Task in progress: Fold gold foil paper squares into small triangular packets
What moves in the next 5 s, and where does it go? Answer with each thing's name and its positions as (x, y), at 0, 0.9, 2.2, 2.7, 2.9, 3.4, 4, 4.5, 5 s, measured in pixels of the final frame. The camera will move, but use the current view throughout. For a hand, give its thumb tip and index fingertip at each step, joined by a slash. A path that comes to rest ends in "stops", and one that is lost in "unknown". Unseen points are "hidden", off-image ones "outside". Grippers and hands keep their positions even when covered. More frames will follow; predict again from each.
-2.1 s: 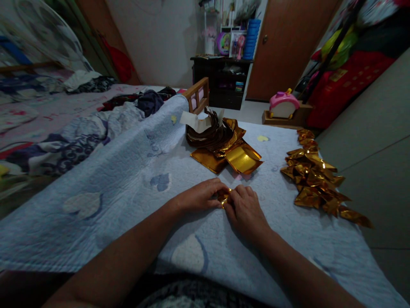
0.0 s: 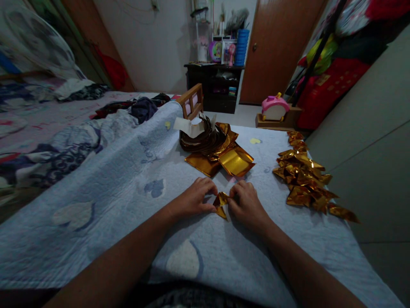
left hand: (217, 209)/(217, 199) (227, 200)/(222, 200) (227, 190)/(219, 199) (227, 194)/(225, 193) (225, 193)/(225, 194) (221, 192)/(222, 193) (218, 201)/(221, 204) (218, 200)/(225, 199) (217, 201)/(224, 201)
right hand: (232, 198)/(231, 199) (225, 198)/(230, 206) (227, 198)/(229, 203) (230, 197)/(230, 198) (230, 196)/(231, 199) (227, 203)/(225, 208) (221, 217)/(222, 212) (221, 215)/(220, 218) (221, 208)/(220, 213)

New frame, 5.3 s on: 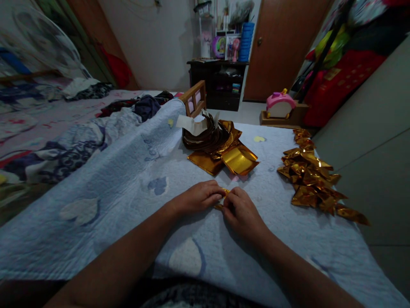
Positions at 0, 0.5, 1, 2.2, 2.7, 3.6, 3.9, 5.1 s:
right hand: (227, 206)/(226, 210) (226, 205)/(227, 208) (232, 203)/(230, 203) (228, 205)/(228, 210) (229, 204)/(228, 207) (228, 207)/(228, 209) (231, 205)/(230, 207) (222, 203)/(222, 200)

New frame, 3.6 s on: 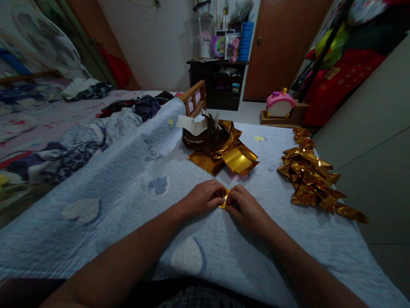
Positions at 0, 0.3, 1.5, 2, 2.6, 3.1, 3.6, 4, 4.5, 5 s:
right hand: (228, 206)/(228, 208) (231, 204)/(230, 206) (222, 202)/(222, 199) (228, 205)/(222, 198) (226, 208)/(222, 203) (228, 204)/(226, 207) (231, 204)/(225, 203) (231, 202)/(227, 204) (237, 202)/(234, 205) (234, 199)/(234, 204)

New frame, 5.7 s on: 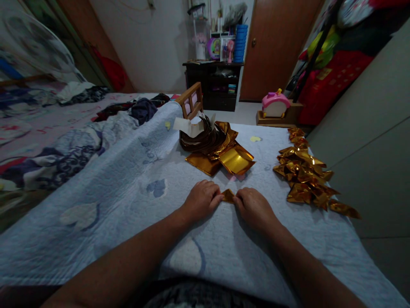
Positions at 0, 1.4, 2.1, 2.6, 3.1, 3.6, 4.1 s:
left hand: (222, 196)/(218, 199) (226, 199)/(224, 198) (227, 198)/(225, 204) (227, 193)/(219, 203) (223, 190)/(216, 200) (229, 195)/(220, 204) (229, 199)/(222, 206)
right hand: (235, 197)/(236, 204) (230, 196)/(231, 201) (229, 198)/(228, 204) (231, 198)/(232, 206) (234, 197)/(234, 205) (228, 200)/(229, 201) (227, 200)/(230, 203)

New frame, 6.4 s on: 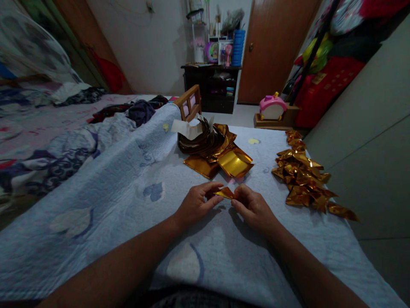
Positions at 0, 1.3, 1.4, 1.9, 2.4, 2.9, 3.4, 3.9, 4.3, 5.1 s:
left hand: (223, 197)/(226, 188) (223, 199)/(226, 195) (221, 200)/(226, 195) (223, 200)/(226, 196) (220, 201)/(225, 196) (221, 198)/(226, 197) (220, 198)/(226, 199) (220, 199)/(225, 200) (221, 200)/(226, 200) (224, 205)/(226, 190)

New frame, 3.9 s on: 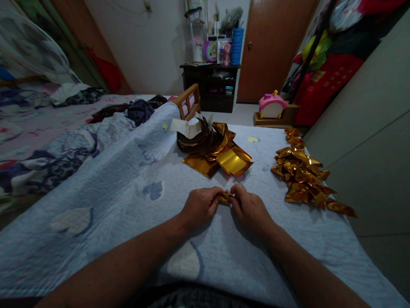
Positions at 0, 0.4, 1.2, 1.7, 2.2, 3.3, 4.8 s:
left hand: (219, 197)/(225, 198) (220, 197)/(225, 198) (223, 203)/(225, 188) (223, 204)/(227, 203) (223, 197)/(224, 195) (226, 201)/(224, 197) (224, 194)/(223, 194)

